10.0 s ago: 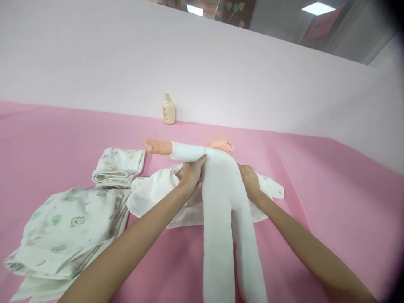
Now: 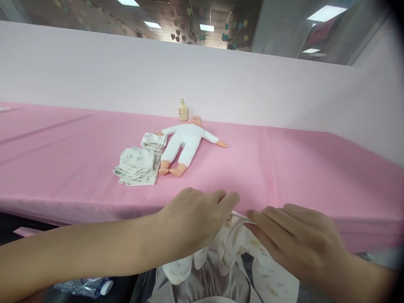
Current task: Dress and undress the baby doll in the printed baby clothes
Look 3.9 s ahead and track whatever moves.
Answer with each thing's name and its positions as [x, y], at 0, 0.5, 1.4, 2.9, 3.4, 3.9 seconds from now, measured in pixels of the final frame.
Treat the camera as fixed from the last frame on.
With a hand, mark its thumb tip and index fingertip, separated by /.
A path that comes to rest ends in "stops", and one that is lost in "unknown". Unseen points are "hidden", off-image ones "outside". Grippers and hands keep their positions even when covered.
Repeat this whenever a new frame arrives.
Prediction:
white baby shirt with pastel print: [240, 248] [235, 248] [232, 234] [200, 236] [195, 231] [190, 226]
left hand: [216, 211]/[217, 216] [230, 225]/[230, 223] [231, 216]/[235, 193] [167, 224]/[160, 232] unknown
right hand: [254, 219]/[255, 225] [252, 220]/[261, 241] [233, 209]/[223, 199] [238, 238]/[229, 234] unknown

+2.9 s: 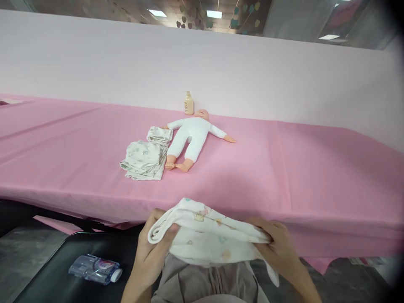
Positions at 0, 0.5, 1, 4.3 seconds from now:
white baby shirt with pastel print: [208, 236] [203, 230] [198, 224] [229, 243]

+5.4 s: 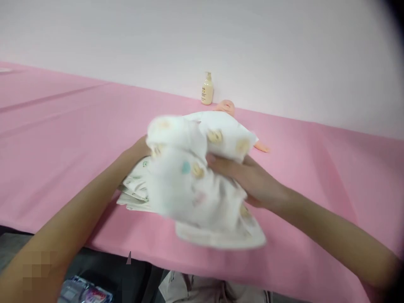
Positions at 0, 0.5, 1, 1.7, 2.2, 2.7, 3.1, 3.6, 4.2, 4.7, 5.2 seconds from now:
white baby shirt with pastel print: [201, 177] [163, 129] [164, 130] [167, 125] [169, 131] stops
white baby shirt with green print: [139, 179] [139, 179] [139, 179] [139, 179] [143, 173] [138, 196] outside outside [392, 210] outside hidden
folded green-print baby pants: [136, 204] [136, 204] [136, 204] [136, 204] [136, 204] [133, 225] outside hidden outside hidden hidden
right hand: [202, 154]/[193, 150] [169, 113]/[158, 134] [170, 127]/[177, 126] [162, 133]/[159, 126] [159, 151]/[157, 149] [136, 235]/[141, 192] outside outside [372, 221]/[362, 201] outside unknown

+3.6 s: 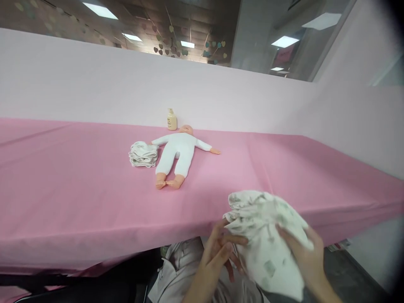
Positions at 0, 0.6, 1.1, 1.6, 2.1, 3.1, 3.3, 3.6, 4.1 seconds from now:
white baby shirt with green print: [271, 236] [272, 165] [273, 166] [240, 219] [243, 184] [242, 205] [231, 202] [229, 197] [192, 282]
folded green-print baby pants: [256, 240] [265, 174] [273, 170] stops
left hand: [233, 241]/[229, 217] [240, 258]/[244, 258] [251, 261]/[254, 262] [250, 161]/[247, 176] [238, 163]/[222, 193] [217, 184]/[219, 183] [197, 175]/[208, 172] [189, 174]/[201, 167] [209, 216]/[217, 225]
right hand: [275, 224]/[268, 218] [271, 176]/[267, 168] [272, 154]/[274, 160] [247, 153]/[237, 151] [246, 162]/[244, 168] [267, 180]/[262, 181] [274, 178]/[265, 178] [274, 170]/[268, 169] [245, 246]/[229, 221]

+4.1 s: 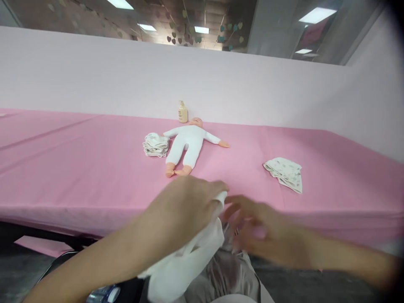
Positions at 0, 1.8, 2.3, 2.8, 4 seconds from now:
white baby shirt with green print: [189, 257] [214, 196] [221, 185] [214, 172] [221, 167]
left hand: [207, 203]/[215, 212] [168, 151]/[156, 149] [197, 149]/[194, 149] [202, 142]/[202, 143] unknown
right hand: [238, 233]/[226, 210] [305, 184]/[294, 172] [235, 151]/[237, 153] unknown

